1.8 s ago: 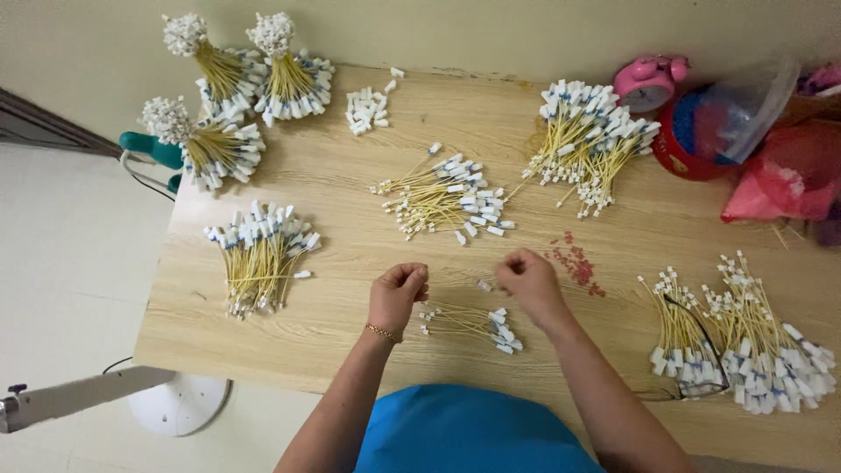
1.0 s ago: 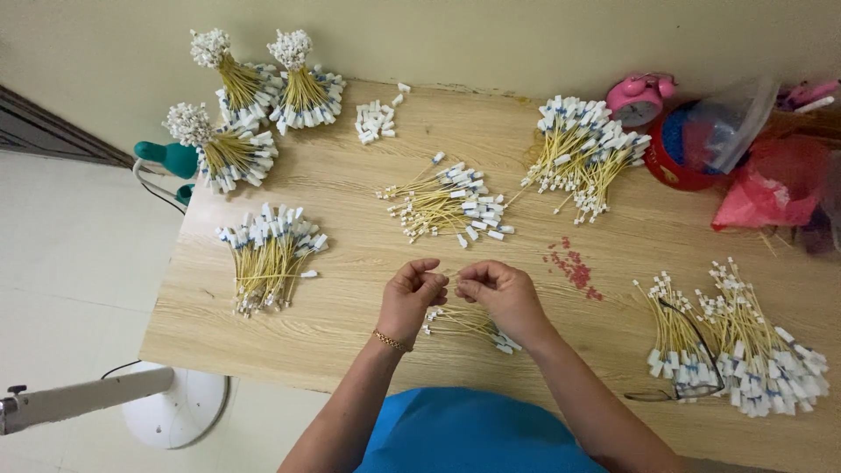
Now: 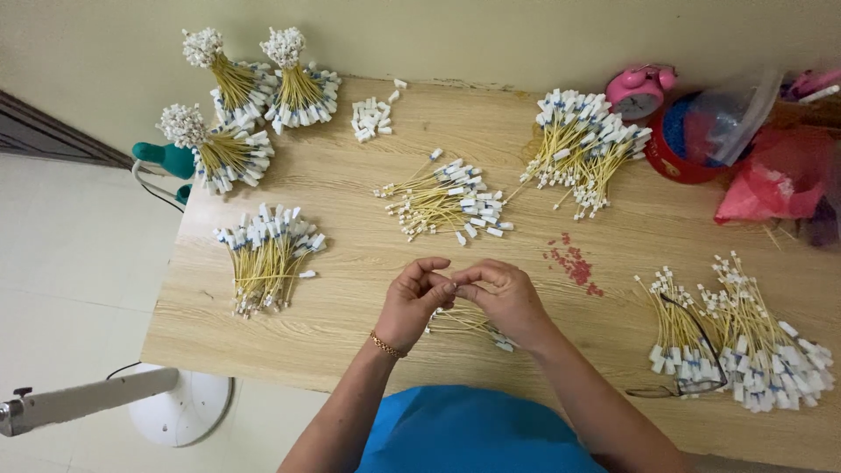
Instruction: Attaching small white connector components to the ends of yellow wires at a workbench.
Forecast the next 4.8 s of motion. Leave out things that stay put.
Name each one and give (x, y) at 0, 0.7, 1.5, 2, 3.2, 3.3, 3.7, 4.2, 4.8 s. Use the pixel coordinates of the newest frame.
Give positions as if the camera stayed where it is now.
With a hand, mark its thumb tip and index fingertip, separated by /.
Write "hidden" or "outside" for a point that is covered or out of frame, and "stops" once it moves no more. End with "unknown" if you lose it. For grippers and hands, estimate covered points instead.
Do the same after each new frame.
yellow wire with white connectors: hidden hidden hidden hidden hidden (452, 222) (458, 231) (475, 260) (456, 283)
left hand: (450, 285)/(448, 266) (443, 281)/(442, 258) (452, 292)/(452, 270) (397, 264)/(392, 256) (408, 223)/(402, 220) (410, 221)/(405, 220) (415, 240)/(413, 239) (433, 276)/(432, 272) (443, 287)/(442, 275)
right hand: (456, 291)/(456, 284) (459, 289)/(454, 283) (459, 292)/(456, 290) (538, 273)/(547, 267) (530, 284)/(524, 281) (526, 281)/(520, 280) (496, 271)/(491, 266) (456, 286)/(456, 277) (453, 295)/(455, 289)

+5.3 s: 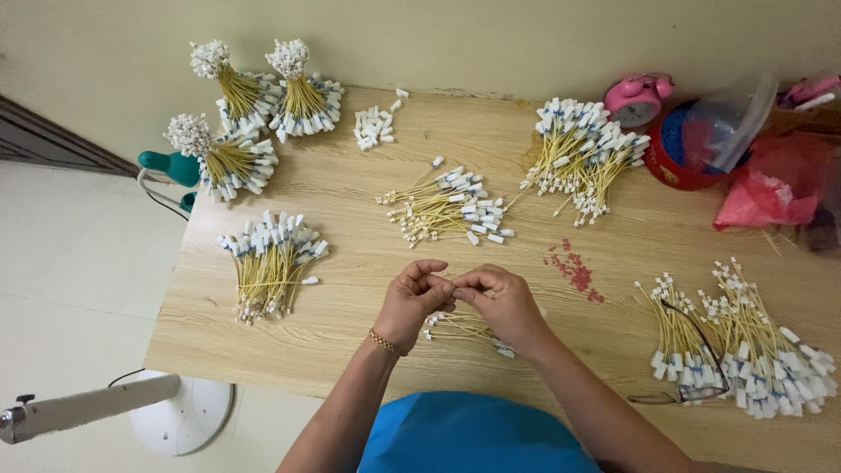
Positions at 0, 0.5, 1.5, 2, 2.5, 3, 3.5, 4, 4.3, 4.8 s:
yellow wire with white connectors: (457, 284) (457, 289) (470, 298) (470, 298) (470, 298) (470, 298) hidden hidden hidden hidden
yellow wire with white connectors: hidden hidden hidden hidden hidden (460, 216) (466, 271) (462, 286) stops
left hand: (446, 285)/(444, 267) (448, 296)/(448, 282) (397, 234)/(399, 221) (406, 228)/(405, 219) (413, 215)/(409, 214) (426, 223)/(420, 224) (441, 271)/(443, 265) (450, 290)/(445, 276) stops
right hand: (457, 292)/(457, 287) (459, 297)/(456, 293) (538, 278)/(541, 268) (532, 276)/(537, 275) (531, 281)/(527, 278) (511, 274)/(505, 272) (472, 280)/(469, 274) (463, 295)/(463, 288) (465, 298)/(468, 292) (468, 299)/(464, 295)

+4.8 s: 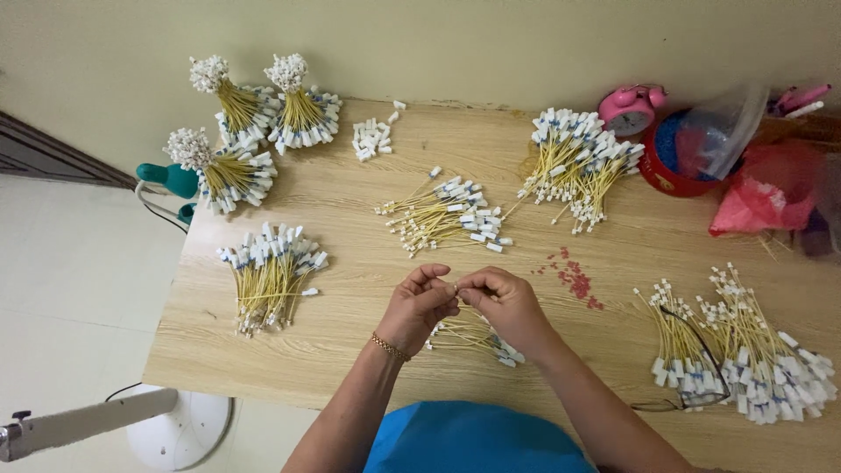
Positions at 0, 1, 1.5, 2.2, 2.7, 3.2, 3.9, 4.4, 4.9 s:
yellow wire with white connectors: (460, 285) (457, 289) (452, 298) (465, 309) (465, 309) hidden hidden hidden hidden
yellow wire with white connectors: hidden hidden hidden hidden (456, 240) (456, 258) (468, 274) (459, 286) (457, 288)
left hand: (447, 289)/(446, 270) (446, 292)/(445, 272) (443, 307)/(444, 287) (432, 252)/(430, 245) (435, 250)/(430, 249) (432, 266)/(430, 264) (437, 282)/(434, 272) (445, 290)/(443, 273) (447, 291)/(446, 271)
right hand: (464, 293)/(459, 289) (462, 297)/(459, 293) (455, 306)/(455, 302) (530, 274)/(536, 275) (516, 285)/(519, 287) (488, 283)/(484, 281) (458, 293)/(453, 287) (457, 294)/(459, 288) (456, 296)/(457, 292)

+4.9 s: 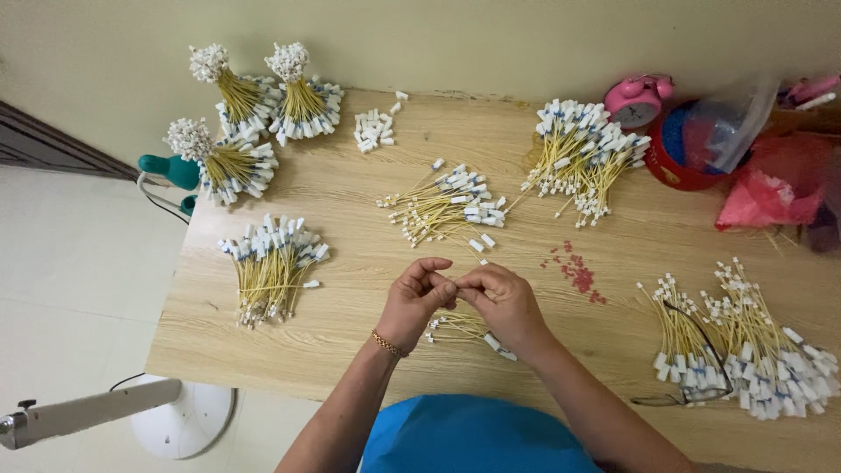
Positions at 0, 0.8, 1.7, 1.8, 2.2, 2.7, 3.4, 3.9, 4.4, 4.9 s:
yellow wire with white connectors: (459, 244) (459, 244) (459, 244) (467, 236) (463, 255) (466, 280) (457, 282) (456, 286) (455, 291) (456, 282)
left hand: (450, 286)/(449, 266) (436, 301)/(435, 289) (433, 230)/(433, 225) (437, 228)/(439, 224) (439, 257)/(436, 252) (433, 270)/(437, 264) (441, 283)/(438, 271) (443, 288)/(440, 272) (445, 293)/(443, 275) (428, 300)/(423, 293)
right hand: (459, 291)/(461, 287) (470, 293)/(469, 289) (561, 264)/(563, 259) (556, 253)/(561, 249) (540, 243)/(547, 243) (482, 268)/(478, 262) (456, 287)/(456, 280) (455, 292)/(460, 288) (459, 295)/(455, 293) (472, 291)/(472, 287)

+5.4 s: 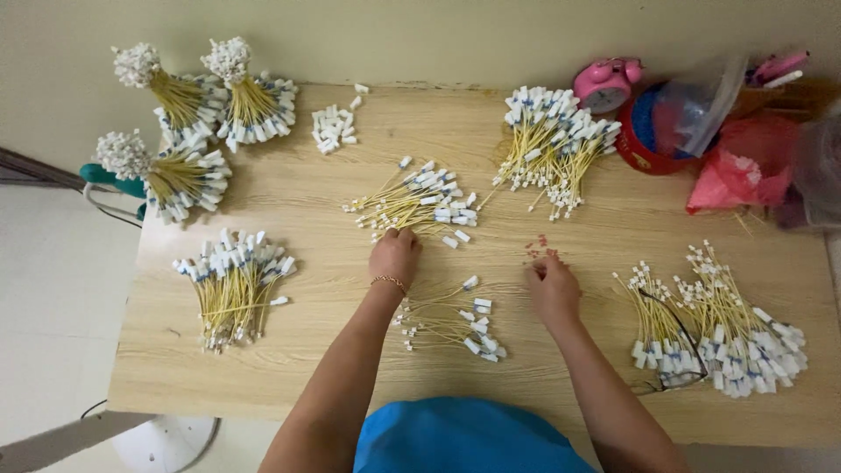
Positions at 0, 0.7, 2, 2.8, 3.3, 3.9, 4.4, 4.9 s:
yellow wire with white connectors: hidden (432, 231) (431, 281) (428, 288) (427, 296) (439, 315) stops
left hand: (417, 242)/(411, 241) (417, 230)/(416, 223) (413, 288)/(408, 267) (414, 296)/(412, 275) (413, 300)/(411, 277) (390, 309)/(386, 306) (376, 265)/(373, 253) (383, 257)/(378, 254)
right hand: (528, 270)/(536, 266) (504, 268)/(507, 265) (430, 292)/(430, 284) (426, 301)/(426, 297) (428, 300)/(423, 297) (519, 259)/(524, 253) (525, 263)/(524, 257) (489, 283)/(494, 281)

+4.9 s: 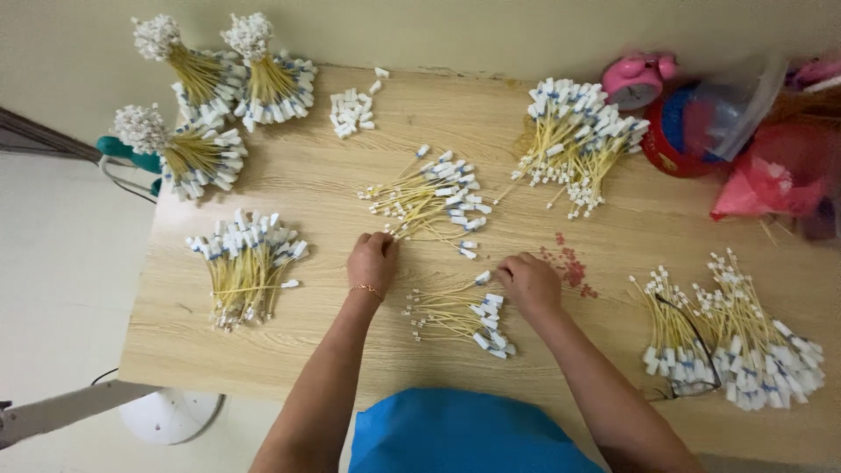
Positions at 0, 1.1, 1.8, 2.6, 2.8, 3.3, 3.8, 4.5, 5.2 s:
yellow wire with white connectors: (431, 234) (424, 237) (439, 275) (439, 280) (439, 281) (449, 284) (449, 284) (449, 284) hidden
yellow wire with white connectors: hidden hidden (439, 241) (439, 241) (439, 241) (439, 241) (448, 236) (428, 254) (420, 260)
left hand: (394, 243)/(390, 241) (385, 240)/(388, 232) (423, 279)/(419, 257) (422, 285)/(420, 259) (424, 290)/(421, 266) (407, 307)/(402, 296) (440, 278)/(424, 273) (412, 264)/(409, 257) (407, 266)/(410, 258)
right hand: (499, 274)/(504, 272) (467, 256)/(462, 253) (438, 284)/(438, 275) (441, 290)/(436, 285) (441, 289)/(436, 286) (494, 281)/(494, 275) (484, 284)/(491, 281) (479, 269)/(479, 264) (443, 277)/(439, 272)

